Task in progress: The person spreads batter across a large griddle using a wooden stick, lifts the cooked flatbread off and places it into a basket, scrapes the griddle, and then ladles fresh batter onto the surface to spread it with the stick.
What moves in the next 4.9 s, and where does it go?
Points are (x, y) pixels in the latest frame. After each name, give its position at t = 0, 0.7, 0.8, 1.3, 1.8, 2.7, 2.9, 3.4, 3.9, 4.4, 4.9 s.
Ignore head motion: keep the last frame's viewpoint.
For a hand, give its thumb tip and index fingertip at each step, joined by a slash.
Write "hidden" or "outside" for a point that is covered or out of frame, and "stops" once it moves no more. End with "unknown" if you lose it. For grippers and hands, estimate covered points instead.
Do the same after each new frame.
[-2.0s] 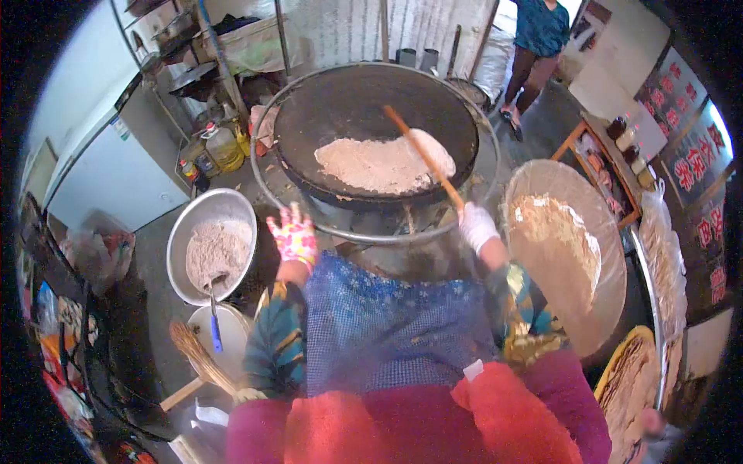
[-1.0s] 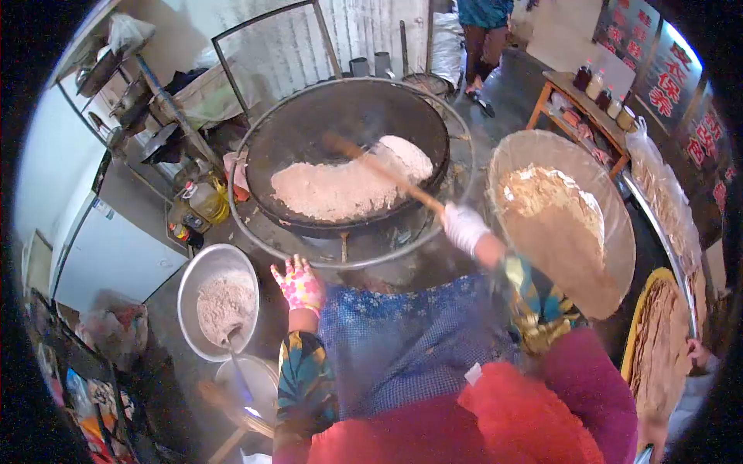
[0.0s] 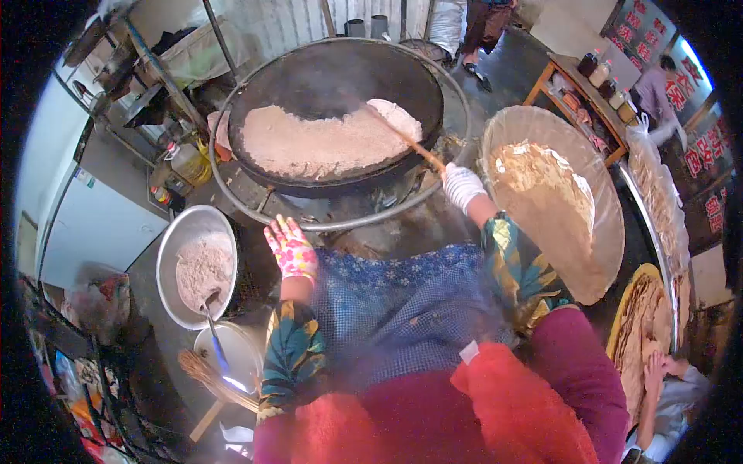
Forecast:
long wooden spreading stick: (409, 140) (394, 126) (381, 129) (404, 125) (376, 141) (383, 125) (397, 133) (371, 153) (398, 124) (401, 133) (399, 123)
large round rotating griddle with metal ring: (337, 114) (327, 121) (329, 118) (350, 110) (358, 111) (336, 112) (328, 118) (325, 122) (331, 121) (339, 107) (333, 110)
left hand: (299, 240)/(287, 218) (357, 249)/(343, 222) (339, 245)/(333, 222) (321, 250)/(306, 225) (307, 249)/(297, 222) (288, 242)/(276, 221) (278, 234)/(265, 218) (338, 249)/(327, 226) (314, 247)/(300, 226) (287, 240)/(272, 224) (352, 249)/(335, 223)
right hand: (442, 174)/(449, 178) (439, 169)/(448, 172) (430, 173)/(440, 176) (450, 168)/(451, 172) (429, 181)/(433, 181) (436, 170)/(444, 174) (444, 177)/(451, 181) (434, 185)/(443, 185) (442, 171)/(450, 173) (445, 177)/(450, 182) (441, 168)/(447, 173)

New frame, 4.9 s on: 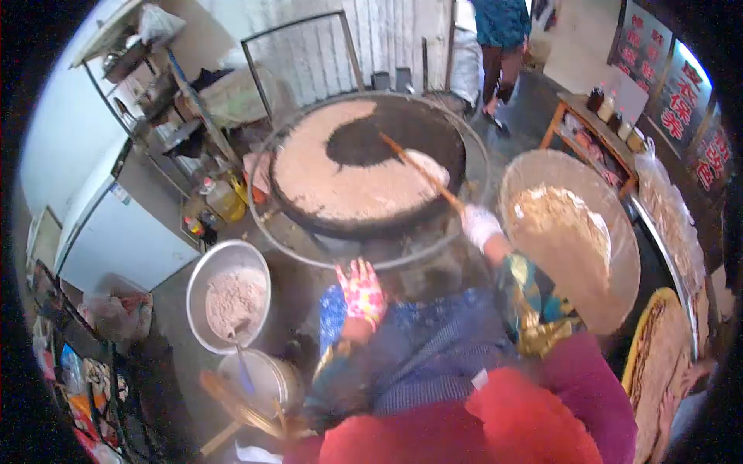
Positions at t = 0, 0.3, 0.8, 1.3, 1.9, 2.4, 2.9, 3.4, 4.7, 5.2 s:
long wooden spreading stick: (424, 174) (415, 175) (420, 181) (438, 195) (424, 176) (435, 182) (406, 190) (429, 177) (417, 193) (436, 177)
large round rotating griddle with metal ring: (367, 161) (365, 160) (372, 163) (387, 165) (384, 162) (381, 162) (395, 163) (386, 163) (368, 164) (364, 165)
left hand: (381, 286)/(367, 263) (356, 284)/(348, 263) (340, 279)/(327, 262) (334, 284)/(324, 261) (339, 284)/(327, 265) (311, 270)/(304, 257) (380, 291)/(365, 266) (354, 288)/(342, 265) (381, 285)/(365, 261) (353, 278)/(341, 262)
right hand: (462, 214)/(468, 219) (454, 218)/(461, 223) (462, 218)/(468, 223) (462, 235)/(462, 237) (457, 218)/(458, 222) (466, 228)/(467, 230) (455, 233)/(457, 236) (459, 218)/(462, 223) (467, 226)/(473, 230) (468, 216)/(475, 222)

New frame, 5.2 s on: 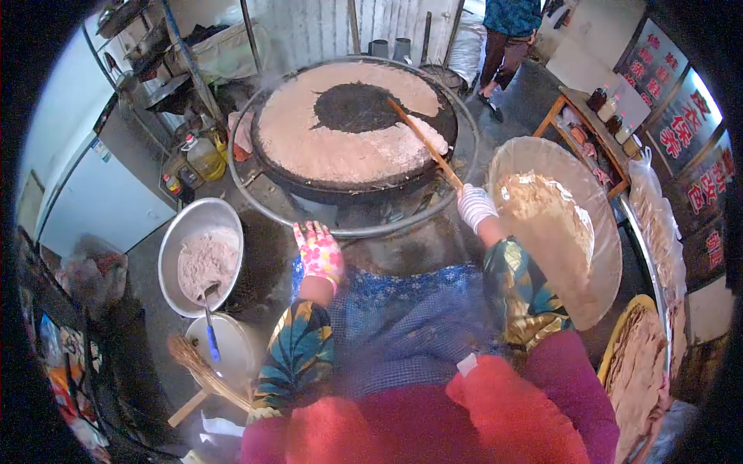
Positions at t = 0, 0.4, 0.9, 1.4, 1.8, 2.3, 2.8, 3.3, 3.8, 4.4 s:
long wooden spreading stick: (428, 146) (424, 146) (422, 149) (391, 160) (386, 167) (398, 200) (383, 151) (359, 173) (375, 155) (374, 146)
large round rotating griddle with metal ring: (354, 125) (354, 126) (357, 123) (357, 122) (363, 123) (363, 123) (357, 122) (345, 116) (334, 119) (329, 130)
left hand: (332, 244)/(320, 226) (319, 242)/(305, 225) (288, 232)/(275, 217) (346, 246)/(336, 227) (311, 237)/(300, 223) (361, 250)/(353, 227) (321, 246)/(311, 226) (287, 235)/(280, 217) (262, 222)/(259, 205) (315, 246)/(309, 222)
right hand: (457, 190)/(463, 198) (457, 192)/(464, 196) (454, 196)/(460, 202) (441, 201)/(448, 206) (440, 205)/(446, 209) (458, 240)/(466, 242) (436, 193)/(443, 195) (425, 199)/(436, 200) (428, 197)/(436, 197) (422, 183)/(431, 186)

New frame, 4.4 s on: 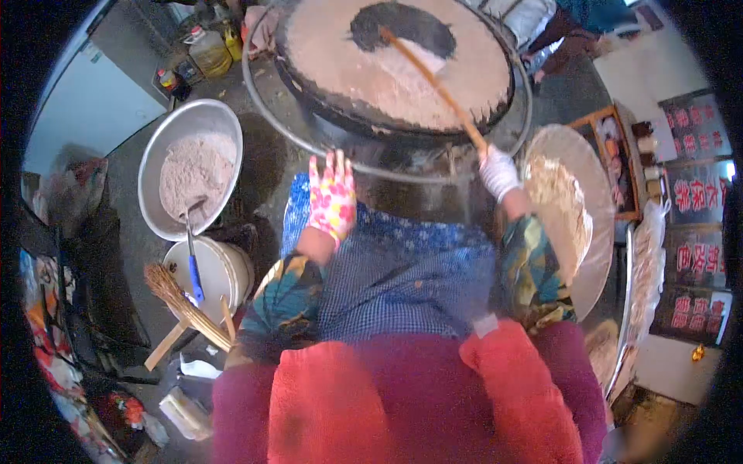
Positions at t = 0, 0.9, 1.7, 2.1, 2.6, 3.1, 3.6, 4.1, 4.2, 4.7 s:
long wooden spreading stick: (437, 89) (452, 92) (509, 114) (477, 111) (524, 122) (499, 129) (527, 141) (530, 147) (530, 145) (526, 140)
large round rotating griddle with metal ring: (397, 58) (418, 69) (472, 78) (471, 82) (477, 84) (487, 93) (495, 104) (513, 115) (502, 110) (496, 103)
left hand: (346, 190)/(344, 160) (319, 167)/(313, 145) (444, 232)/(437, 207) (392, 219)/(385, 189) (347, 181)/(336, 153) (449, 240)/(443, 215) (390, 224)/(380, 197) (463, 246)/(460, 222) (466, 255)/(462, 231) (403, 231)/(393, 204)
right hand: (477, 150)/(483, 155) (498, 151)/(503, 156) (531, 176)/(534, 177) (521, 179)/(525, 181) (541, 178)/(544, 181) (538, 189)/(540, 191) (545, 197)/(546, 198) stops

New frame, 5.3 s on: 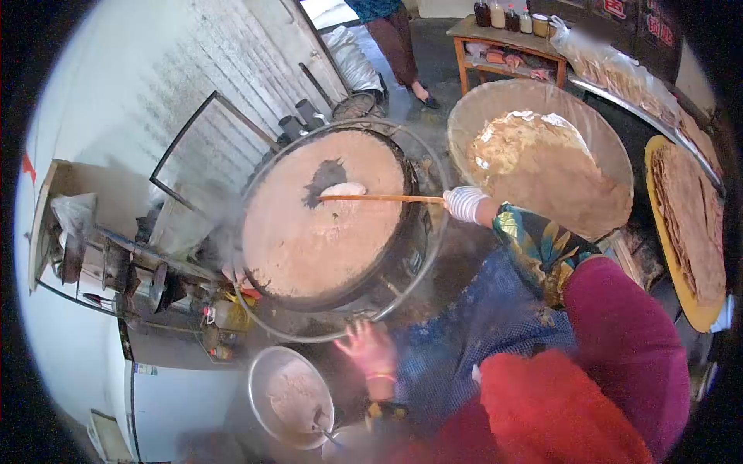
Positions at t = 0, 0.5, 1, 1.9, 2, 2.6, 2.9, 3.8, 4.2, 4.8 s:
long wooden spreading stick: (387, 198) (364, 219) (367, 205) (385, 232) (387, 224) (315, 259) (371, 235) (327, 250) (340, 252) (319, 252)
large round rotating griddle with metal ring: (329, 213) (324, 216) (316, 220) (318, 219) (320, 219) (323, 224) (319, 224) stops
metal ladle with blue handle: (330, 436) (330, 436) (330, 436) (330, 436) (330, 436) hidden hidden (308, 425) (307, 439) (242, 323)
left hand: (371, 335)/(354, 323) (329, 350)/(315, 337) (382, 334)/(361, 318) (342, 339)/(332, 332) (328, 340)/(324, 338) (294, 349)/(286, 342) (298, 347)/(293, 344) (330, 422)/(309, 418) (333, 445)/(318, 445) (265, 346)/(255, 338)
right hand: (439, 209)/(445, 209) (428, 214)/(436, 214) (421, 216)/(429, 216) (454, 234)/(463, 231) (456, 225)/(466, 223) (383, 272)/(378, 259) (400, 261)/(397, 252) (353, 280)/(350, 271) (359, 283)/(359, 269) (342, 281)/(339, 273)

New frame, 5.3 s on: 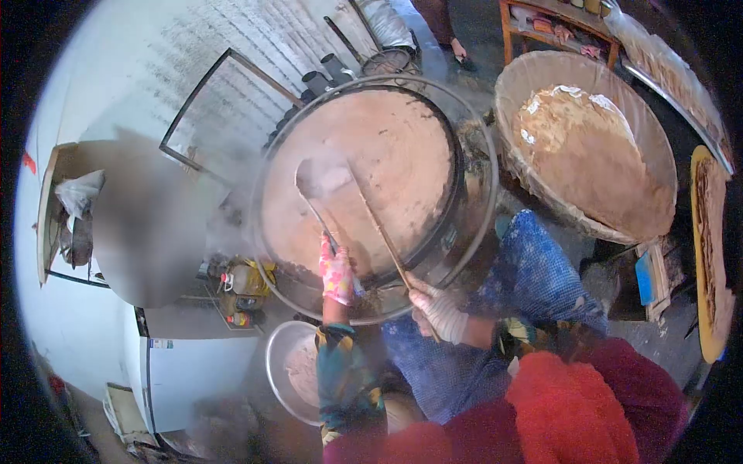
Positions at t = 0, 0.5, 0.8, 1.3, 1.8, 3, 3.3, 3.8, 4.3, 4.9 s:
long wooden spreading stick: (381, 232) (337, 230) (401, 231) (433, 254) (437, 152) (405, 180) (355, 263) (384, 218) (400, 112) (424, 124)
metal ladle with blue handle: (317, 215) (295, 251) (273, 306) (324, 382) (341, 388) (349, 393) stops
left hand: (346, 250)/(325, 233) (295, 256)/(299, 254) (269, 329)/(278, 323) (330, 392)/(332, 392) (352, 389)/(354, 386) (342, 321)/(340, 316) (406, 315)/(397, 305) (435, 305)/(424, 295) (345, 326)/(342, 325) (304, 312)/(302, 312)
right hand: (413, 293)/(407, 276) (403, 281)/(392, 261) (455, 275)/(442, 262) (501, 300)/(489, 283) (484, 191)/(474, 179) (449, 219)/(433, 207) (408, 294)/(394, 278) (461, 231)/(434, 220) (458, 125)/(444, 119) (486, 154)/(470, 143)

